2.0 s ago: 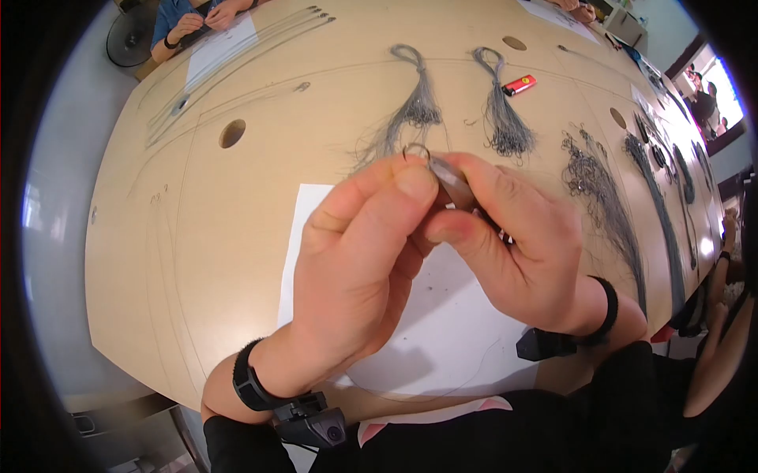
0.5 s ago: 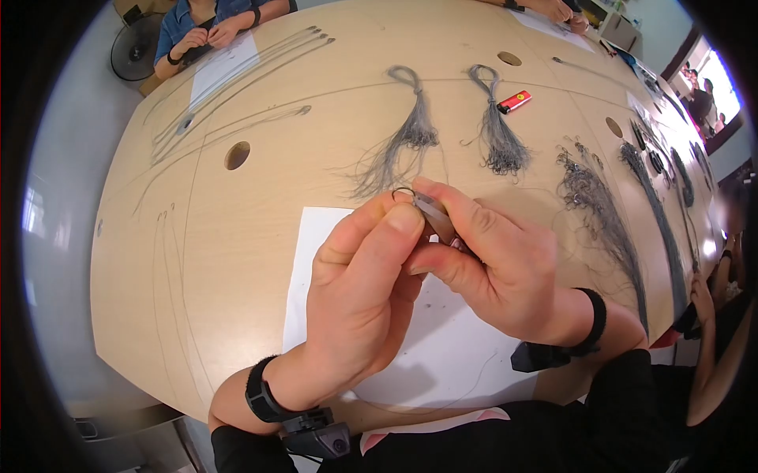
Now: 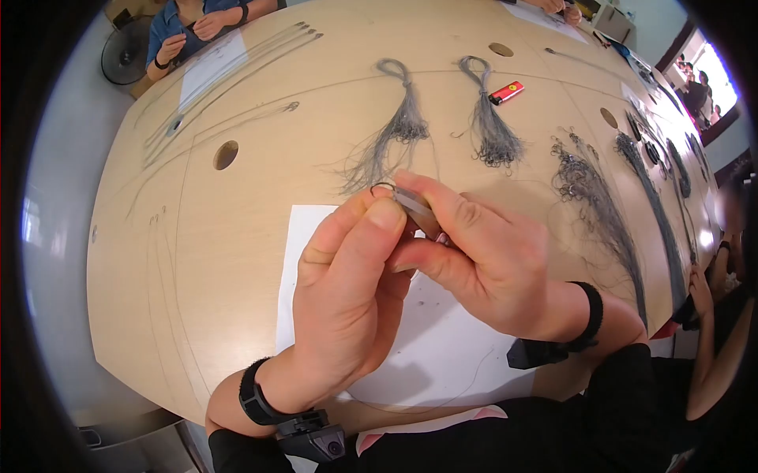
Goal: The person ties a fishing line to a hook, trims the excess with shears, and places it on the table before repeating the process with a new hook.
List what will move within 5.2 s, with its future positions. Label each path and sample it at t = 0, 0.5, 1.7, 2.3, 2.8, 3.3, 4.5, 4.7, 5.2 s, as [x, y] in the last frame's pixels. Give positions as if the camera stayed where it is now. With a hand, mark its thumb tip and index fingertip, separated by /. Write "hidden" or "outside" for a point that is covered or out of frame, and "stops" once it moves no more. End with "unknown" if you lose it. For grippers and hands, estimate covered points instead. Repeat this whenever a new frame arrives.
pink thread snips: [426, 220] [433, 219] [432, 214] [429, 215] [438, 212] [437, 207] [436, 225] [437, 225] [457, 219]
fishing hook with line: [383, 187] [382, 179] [390, 185] [387, 185] [389, 182] [391, 178] [394, 201] stops
left hand: [377, 209]/[408, 188] [352, 205]/[408, 196] [354, 210]/[410, 189] [359, 204]/[413, 187] [384, 219]/[410, 186] [361, 200]/[377, 163] [375, 217]/[386, 192] stops
right hand: [404, 254]/[413, 176] [400, 271]/[417, 162] [409, 251]/[425, 184] [410, 245]/[420, 181] [418, 243]/[428, 177] [419, 244]/[429, 174] [413, 260]/[428, 182] [414, 262]/[429, 185] [422, 256]/[432, 175]

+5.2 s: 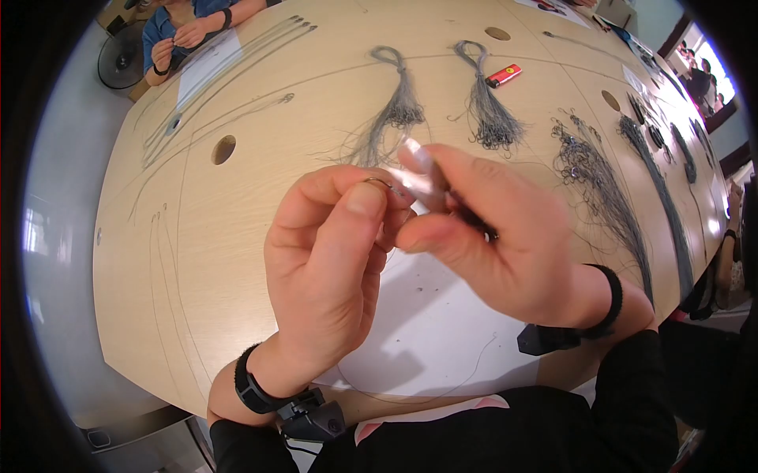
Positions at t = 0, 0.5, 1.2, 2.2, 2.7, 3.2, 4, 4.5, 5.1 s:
pink thread snips: [443, 199] [492, 170] [476, 167] [482, 154] [465, 190] [494, 253] [433, 353] [415, 338] [400, 334]
fishing hook with line: [379, 182] [408, 193] [418, 190] [410, 189] [420, 200] [430, 211] hidden [124, 340] [131, 258]
left hand: [356, 195]/[369, 172] [378, 207]/[391, 191] [396, 207]/[396, 184] [389, 208]/[394, 191] [402, 219]/[408, 211] [416, 231]/[418, 224] unknown
right hand: [407, 238]/[416, 155] [461, 201]/[444, 159] [446, 193]/[437, 187] [448, 193]/[444, 197] [437, 218]/[440, 211] [450, 224]/[456, 205] [431, 319]/[427, 279] [422, 322]/[432, 293] [421, 316]/[431, 288]

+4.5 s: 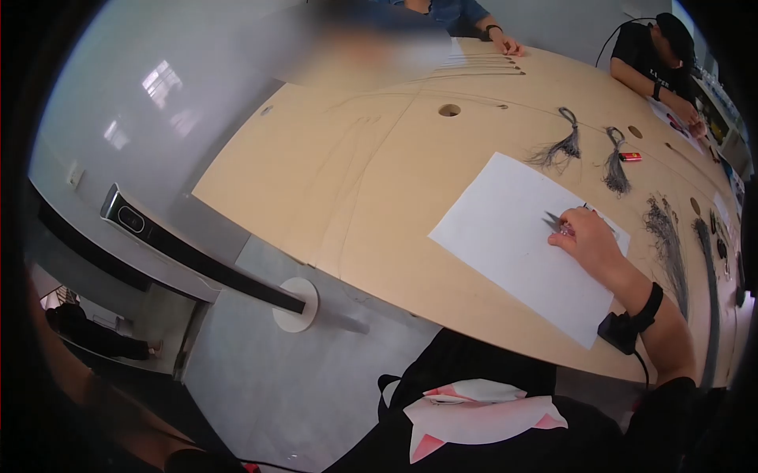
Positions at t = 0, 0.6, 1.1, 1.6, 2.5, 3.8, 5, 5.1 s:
pink thread snips: [561, 226] [564, 230] [565, 237] [565, 238] stops
fishing hook with line: [383, 119] [350, 118] [372, 117] [374, 117] hidden hidden hidden hidden
right hand: [556, 240]/[566, 227] [555, 239]/[567, 223] [555, 232]/[563, 212] [561, 235]/[569, 212] [579, 255]/[585, 230] unknown

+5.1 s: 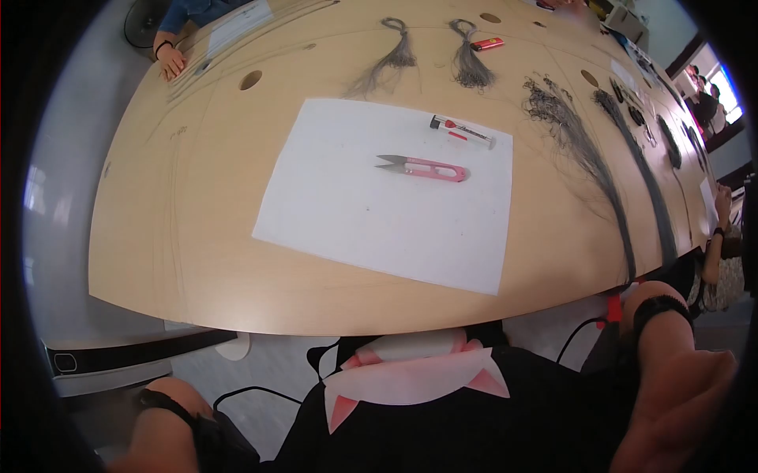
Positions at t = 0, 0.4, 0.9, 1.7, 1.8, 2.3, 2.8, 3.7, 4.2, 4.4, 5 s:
fishing hook with line: hidden hidden hidden hidden hidden hidden hidden [550, 66] [557, 22] outside outside
right hand: outside [628, 446]/[631, 434] [355, 453]/[287, 386] [538, 327]/[554, 322] [526, 326]/[543, 321] [409, 318]/[380, 268] [558, 62]/[571, 69] [552, 62]/[562, 73] [558, 13]/[560, 19] outside outside

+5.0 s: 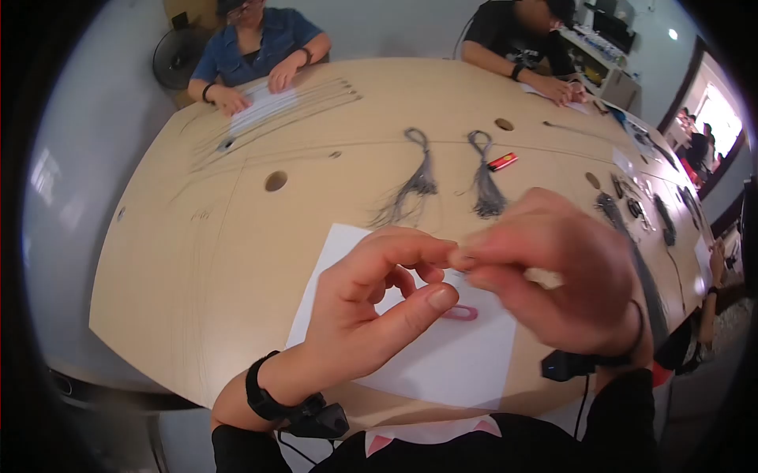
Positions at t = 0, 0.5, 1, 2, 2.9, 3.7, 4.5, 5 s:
pink thread snips: [456, 312] [456, 312] [456, 312] [456, 312] [456, 312] [456, 312] [456, 312] [435, 304]
fishing hook with line: [459, 260] [446, 249] [418, 226] [430, 222] [435, 224] [436, 223] [407, 200] [384, 183]
left hand: [444, 290]/[448, 255] [433, 269]/[426, 249] [417, 243]/[411, 234] [426, 227]/[425, 222] [426, 228]/[431, 234] [423, 229]/[433, 234] [273, 167]/[288, 159] [372, 192]/[385, 217]
right hand: [497, 265]/[505, 241] [468, 265]/[466, 240] [452, 252]/[451, 214] [442, 234]/[438, 226] [455, 231]/[445, 228] [455, 237]/[445, 229] [455, 408]/[449, 387] [452, 307]/[457, 296]

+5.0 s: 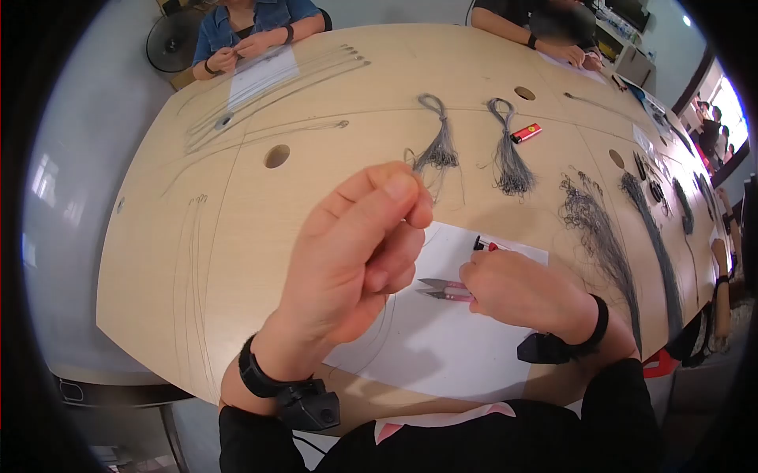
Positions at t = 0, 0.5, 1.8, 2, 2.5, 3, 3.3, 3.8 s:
pink thread snips: [457, 291] [491, 189] [486, 233] [487, 231] [489, 233] [558, 214] [558, 214] [555, 193]
fishing hook with line: [410, 157] [412, 164] [435, 184] [439, 185] [437, 187] [480, 230] [482, 233] [488, 238]
left hand: [393, 170]/[413, 204] [397, 180]/[407, 193] [417, 197]/[441, 200] [421, 204]/[445, 200] [429, 206]/[441, 203] [466, 246]/[463, 235] [469, 249]/[464, 239] [477, 249]/[477, 243]
right hand: [478, 297]/[483, 285] [490, 219]/[484, 204] [465, 262]/[481, 229] [468, 258]/[482, 232] [469, 259]/[487, 236] [493, 253]/[522, 230] [493, 252]/[521, 230] [505, 251]/[522, 218]

